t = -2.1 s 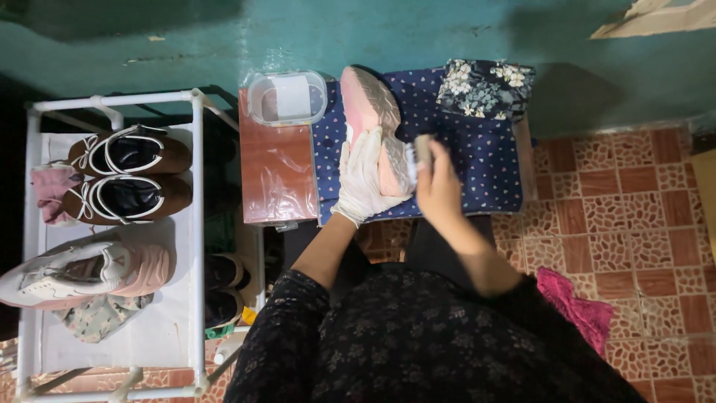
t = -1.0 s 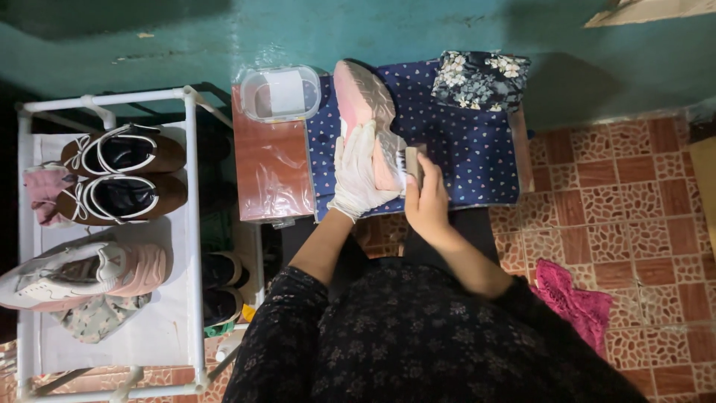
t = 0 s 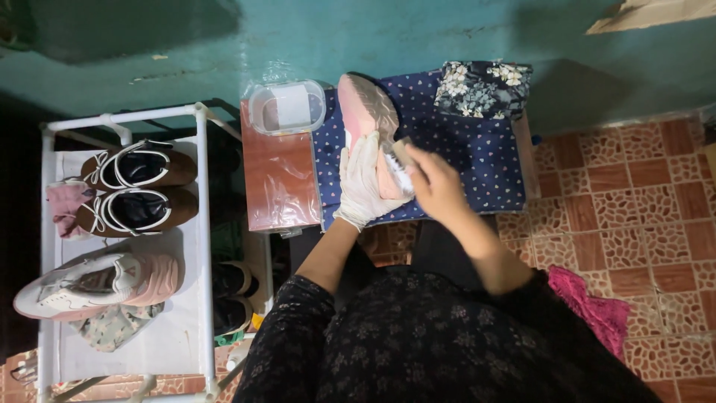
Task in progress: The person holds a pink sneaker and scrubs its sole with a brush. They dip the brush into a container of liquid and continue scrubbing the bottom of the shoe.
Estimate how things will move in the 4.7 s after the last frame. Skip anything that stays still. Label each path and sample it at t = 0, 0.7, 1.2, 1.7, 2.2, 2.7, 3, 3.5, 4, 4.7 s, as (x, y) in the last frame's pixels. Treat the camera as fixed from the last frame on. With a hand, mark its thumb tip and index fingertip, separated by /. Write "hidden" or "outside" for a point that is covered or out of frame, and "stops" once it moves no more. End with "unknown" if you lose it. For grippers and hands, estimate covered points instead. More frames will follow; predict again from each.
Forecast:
scrub brush with white bristles: (401, 166) (404, 162) (412, 162) (406, 170) (409, 161) (415, 150) (416, 152) (413, 174) (417, 178) (423, 181)
left hand: (400, 168)/(380, 140) (413, 184)/(382, 141) (415, 180)/(377, 139) (414, 187)/(385, 143) (411, 186)/(382, 142) (411, 184)/(383, 141) (412, 191)/(384, 142) (403, 169)/(377, 139) (405, 158)/(379, 134) (396, 162)/(385, 136)
right hand: (407, 169)/(403, 151) (410, 163)/(405, 144) (415, 166)/(413, 144) (409, 174)/(406, 151) (414, 164)/(407, 140) (417, 148)/(412, 128) (419, 156)/(417, 135) (413, 181)/(413, 156) (419, 184)/(414, 159) (422, 188)/(418, 164)

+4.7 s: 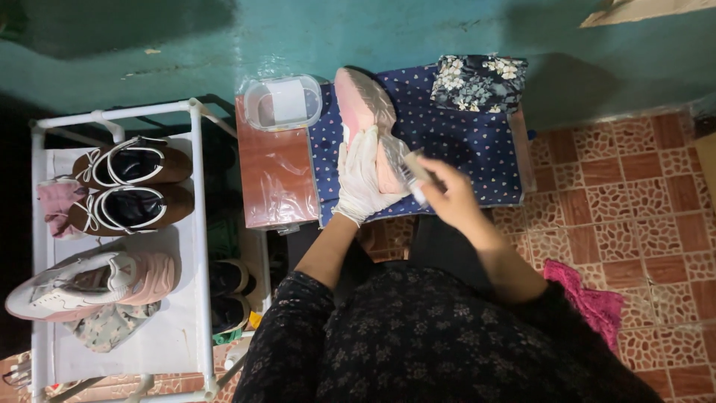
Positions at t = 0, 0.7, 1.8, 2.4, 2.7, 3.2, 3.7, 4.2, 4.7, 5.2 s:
scrub brush with white bristles: (417, 177) (427, 179) (419, 184) (420, 187) (423, 194) (429, 190) (423, 176) (403, 154) (405, 138) (406, 137)
left hand: (390, 158)/(379, 132) (412, 178)/(379, 138) (403, 165)/(375, 137) (406, 174)/(375, 135) (412, 189)/(379, 138) (411, 190)/(379, 138) (412, 192)/(379, 139) (412, 194)/(379, 139) (406, 170)/(368, 130) (409, 175)/(375, 135)
right hand: (417, 184)/(413, 160) (430, 182)/(427, 162) (421, 194)/(415, 172) (425, 195)/(417, 173) (423, 200)/(417, 179) (430, 195)/(429, 174) (425, 182)/(423, 157) (407, 161)/(405, 136) (406, 144)/(403, 121) (406, 136)/(407, 122)

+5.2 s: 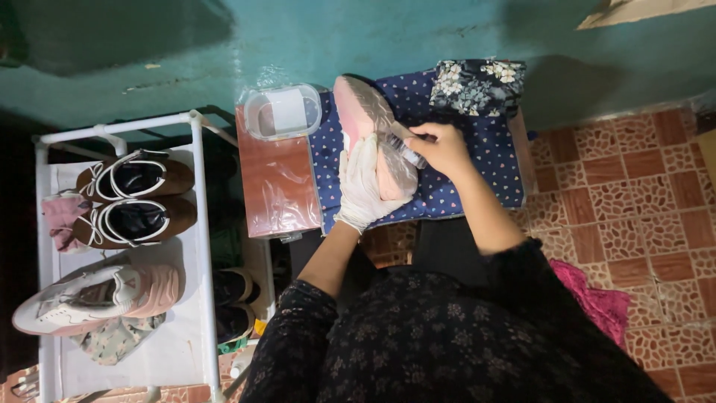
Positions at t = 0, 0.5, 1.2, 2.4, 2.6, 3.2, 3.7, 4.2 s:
scrub brush with white bristles: (407, 142) (395, 146) (404, 157) (408, 151) (395, 159) (399, 161) (398, 165) (409, 154)
left hand: (412, 182)/(376, 142) (416, 201)/(375, 144) (414, 200)/(374, 143) (412, 187)/(370, 144) (408, 198)/(370, 146) (403, 162)/(367, 140) (396, 166)/(369, 140) (406, 175)/(367, 139)
right hand: (407, 141)/(408, 127) (399, 149)/(400, 132) (406, 164)/(411, 148) (408, 165)/(415, 146) (399, 172)/(399, 156) (405, 169)/(405, 152) (402, 180)/(401, 161) (413, 163)/(413, 147)

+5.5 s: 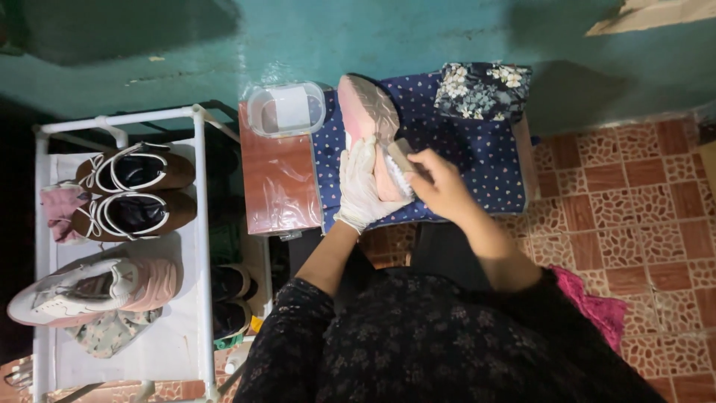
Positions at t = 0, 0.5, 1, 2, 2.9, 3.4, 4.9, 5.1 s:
scrub brush with white bristles: (399, 166) (424, 151) (409, 165) (401, 168) (408, 158) (402, 159) (414, 147) (401, 162)
left hand: (414, 207)/(372, 144) (415, 195)/(370, 145) (404, 170)/(373, 139) (415, 198)/(373, 144) (411, 197)/(372, 144) (415, 202)/(375, 141) (415, 177)/(363, 141) (416, 196)/(374, 145)
right hand: (406, 177)/(404, 157) (430, 158)/(433, 143) (415, 176)/(416, 161) (405, 182)/(408, 164) (414, 170)/(417, 151) (411, 168)/(412, 154) (417, 153)/(421, 140) (411, 169)/(408, 160)

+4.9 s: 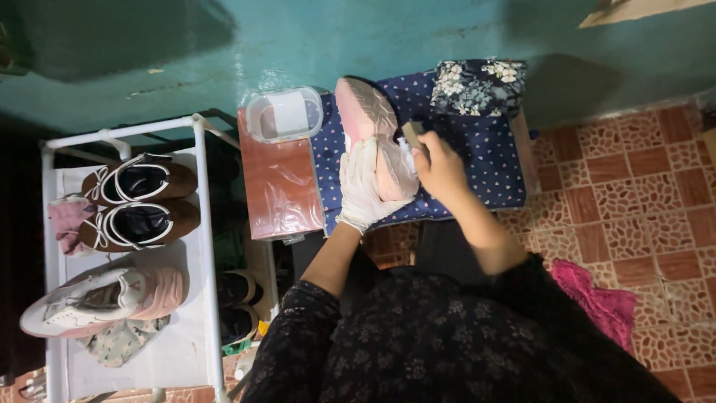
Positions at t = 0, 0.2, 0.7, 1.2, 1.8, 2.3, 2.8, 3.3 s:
scrub brush with white bristles: (412, 146) (399, 161) (406, 150) (404, 151) (403, 153) (399, 163) (411, 156) (397, 168)
left hand: (414, 175)/(360, 141) (416, 194)/(372, 145) (412, 176)/(363, 144) (384, 168)/(368, 135) (406, 197)/(368, 150) (422, 179)/(381, 150) (412, 189)/(371, 145) (402, 190)/(378, 152)
right hand: (415, 151)/(419, 139) (410, 168)/(406, 158) (412, 159)/(412, 149) (413, 157)/(410, 145) (412, 158)/(410, 147) (407, 173)/(405, 165) (420, 163)/(418, 156) (405, 184)/(405, 169)

